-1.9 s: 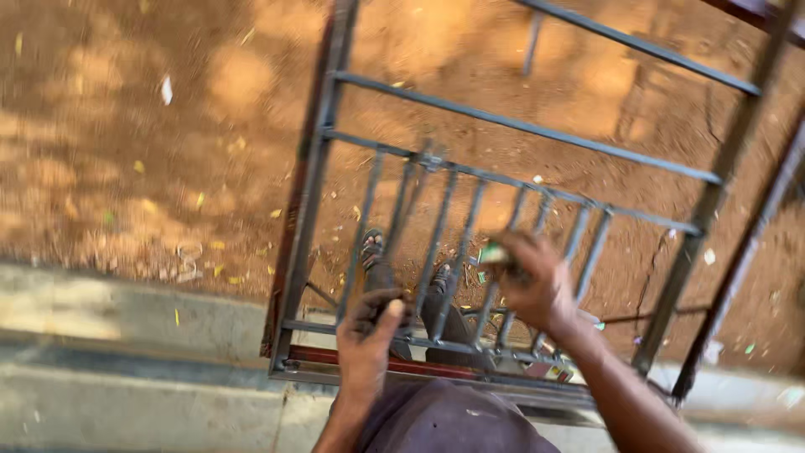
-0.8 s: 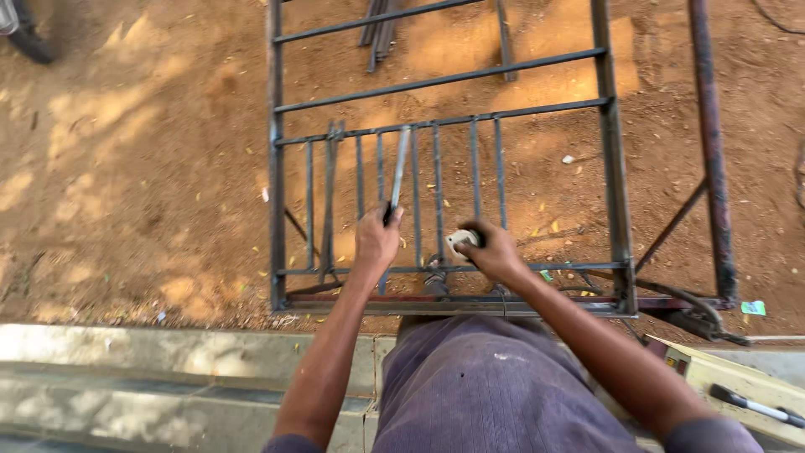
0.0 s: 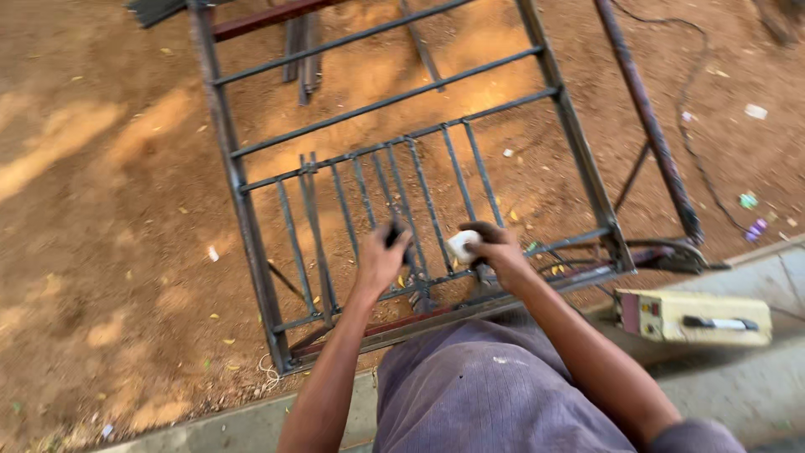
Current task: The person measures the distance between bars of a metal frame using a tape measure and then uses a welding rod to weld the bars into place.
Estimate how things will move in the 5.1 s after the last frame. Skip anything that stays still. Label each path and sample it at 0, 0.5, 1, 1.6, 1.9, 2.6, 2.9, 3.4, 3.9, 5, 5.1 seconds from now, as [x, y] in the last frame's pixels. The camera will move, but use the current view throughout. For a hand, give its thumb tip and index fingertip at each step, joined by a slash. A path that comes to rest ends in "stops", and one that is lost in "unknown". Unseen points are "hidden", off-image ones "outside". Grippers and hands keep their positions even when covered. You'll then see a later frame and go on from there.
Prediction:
white and green tape measure: [464, 245] [604, 306] [605, 268] [597, 242] [621, 228] [659, 226] [680, 225] [607, 127] [598, 125] [588, 126] [588, 125]
short steel bar: [410, 258] [512, 188] [503, 190] [506, 199] [510, 196] [513, 195] [517, 192] stops
left hand: [406, 234]/[407, 235] [524, 184]/[504, 175] [506, 186]/[497, 186] [510, 196]/[494, 192] [514, 196]/[501, 191] [519, 198]/[505, 192] [526, 191]/[509, 186] [523, 199]/[512, 192] [529, 197]/[517, 199] [529, 194]/[515, 190] [529, 194]/[514, 191]
right hand: [467, 247]/[460, 229] [615, 293]/[602, 282] [616, 252]/[602, 244] [606, 229]/[590, 221] [638, 210]/[605, 202] [788, 241]/[751, 216] [702, 231]/[679, 218] [589, 138]/[588, 130] [587, 133]/[584, 128] [579, 128]/[574, 128] [579, 128]/[574, 127]

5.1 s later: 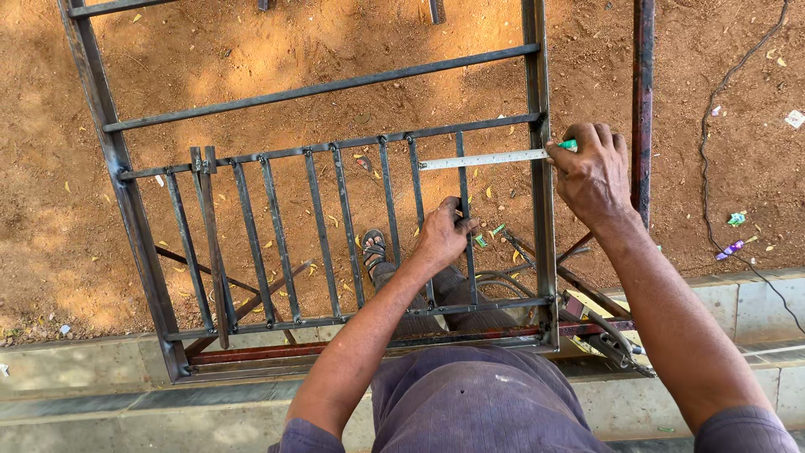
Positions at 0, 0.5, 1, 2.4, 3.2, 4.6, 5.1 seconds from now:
white and green tape measure: [569, 151] [567, 149] [569, 148] [392, 190] [397, 184] stops
right hand: [554, 157]/[549, 153] [549, 156]/[547, 150] [552, 155]/[549, 152] [386, 196]/[380, 179] [458, 128]/[453, 121] [556, 341]/[561, 345] [613, 315]/[600, 316]

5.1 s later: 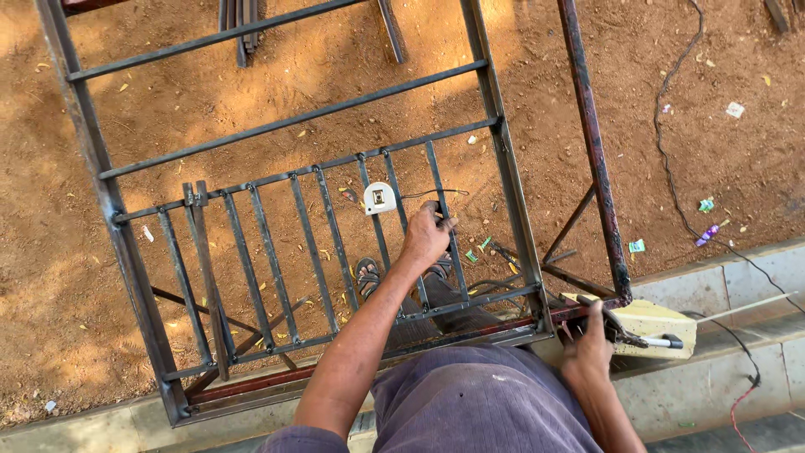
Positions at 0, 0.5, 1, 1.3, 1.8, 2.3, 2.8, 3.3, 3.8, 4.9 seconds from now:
short steel bar: [447, 221] [446, 221] [446, 221] [446, 220] [446, 220] [445, 221] [446, 222] [445, 222] [444, 222] [418, 234]
welding electrode holder with rod: [601, 327] [641, 326] [542, 306] [524, 306] [521, 302] [525, 305] [522, 305] [514, 304] [512, 305] [495, 325]
left hand: [455, 220]/[443, 213] [457, 219]/[445, 216] [459, 218]/[448, 214] [457, 220]/[445, 211] [457, 220]/[448, 216] [458, 220]/[447, 217] [459, 220]/[445, 216] [456, 222]/[447, 218] [454, 222]/[445, 216] [434, 228]/[424, 228]
right hand: [600, 299]/[589, 304] [632, 305]/[683, 321] [510, 321]/[562, 270] [493, 324]/[542, 266] [491, 319]/[536, 261] [492, 322]/[541, 262] [494, 321]/[541, 264] [488, 323]/[532, 264] [487, 325]/[529, 265] [487, 327]/[536, 281]

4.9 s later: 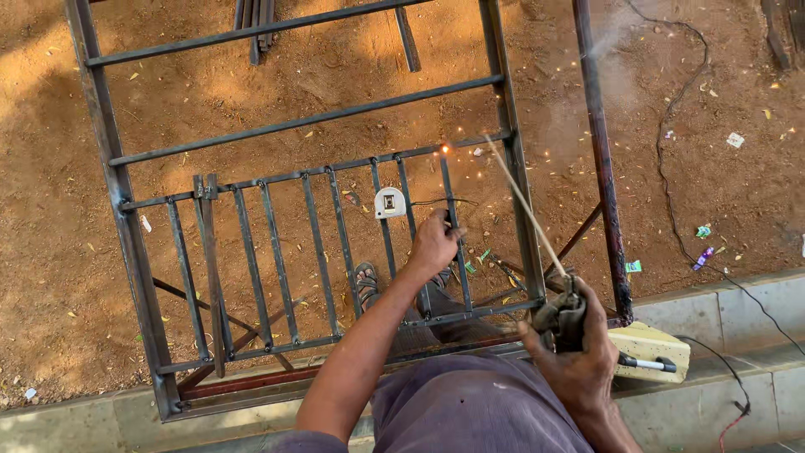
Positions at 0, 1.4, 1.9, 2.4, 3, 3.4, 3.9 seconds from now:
white and green tape measure: [390, 203] [390, 203] [390, 203] [390, 203] [381, 236] [415, 304] [390, 327]
short steel bar: [455, 232] [422, 250] [421, 247] [421, 244] [429, 257] stops
welding electrode holder with rod: [566, 317] [546, 343] [538, 342] stops
left hand: [463, 229]/[451, 228] [434, 239]/[420, 229] [431, 235]/[418, 226] [430, 234]/[413, 220] [384, 206]/[367, 202] [391, 273]/[373, 266] [402, 330]/[401, 297]
right hand: [527, 327]/[581, 282] [553, 306]/[602, 350] [536, 313]/[576, 332] [530, 337]/[559, 342] [437, 283]/[444, 267] [416, 293]/[421, 282] [401, 309]/[397, 308]

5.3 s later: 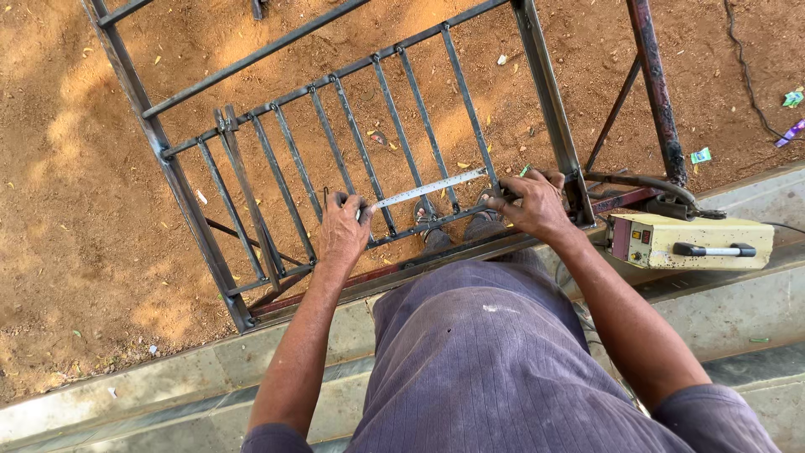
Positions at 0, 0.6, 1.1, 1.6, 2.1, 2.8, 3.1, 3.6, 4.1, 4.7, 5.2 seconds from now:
right hand: [480, 203]/[492, 184] [486, 209]/[498, 198] [480, 211]/[495, 189] [487, 210]/[497, 195] [483, 217]/[500, 199] [481, 218]/[499, 199] [482, 216]/[499, 198] [488, 210]/[499, 196] [480, 217]/[498, 176] [535, 148]/[538, 140] [525, 165]/[526, 156]

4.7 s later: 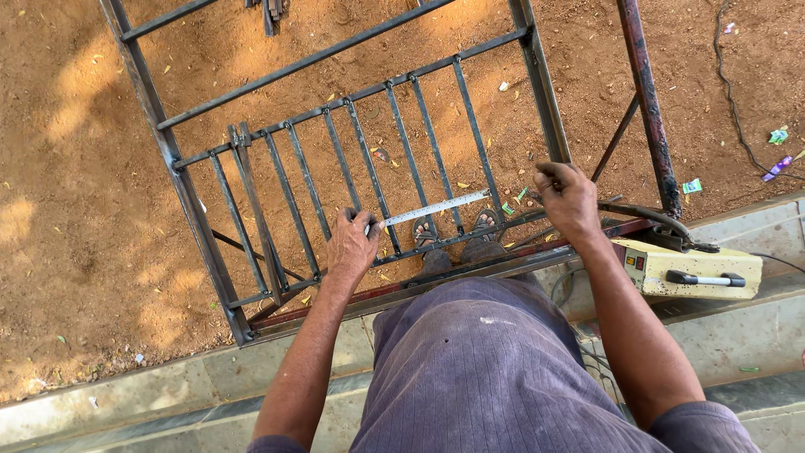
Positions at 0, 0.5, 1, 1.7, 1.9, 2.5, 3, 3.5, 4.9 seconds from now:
white and green tape measure: [366, 228] [365, 229] [440, 230] [608, 214] [603, 201] [608, 193] [573, 181] [564, 183] [548, 184]
left hand: [382, 226]/[373, 225] [381, 228]/[373, 226] [435, 211]/[433, 211] [487, 151]/[447, 130] [497, 151]/[456, 132] [484, 148]/[468, 152] [489, 146]/[474, 150] [488, 147]/[473, 153] [484, 152]/[471, 156]
right hand: [535, 173]/[538, 165] [525, 189]/[526, 180] [455, 260]/[466, 203] [589, 222]/[586, 200] [583, 210]/[583, 193] [588, 202]/[585, 189] [558, 194]/[551, 186] [552, 193]/[545, 190] [543, 190]/[528, 189]

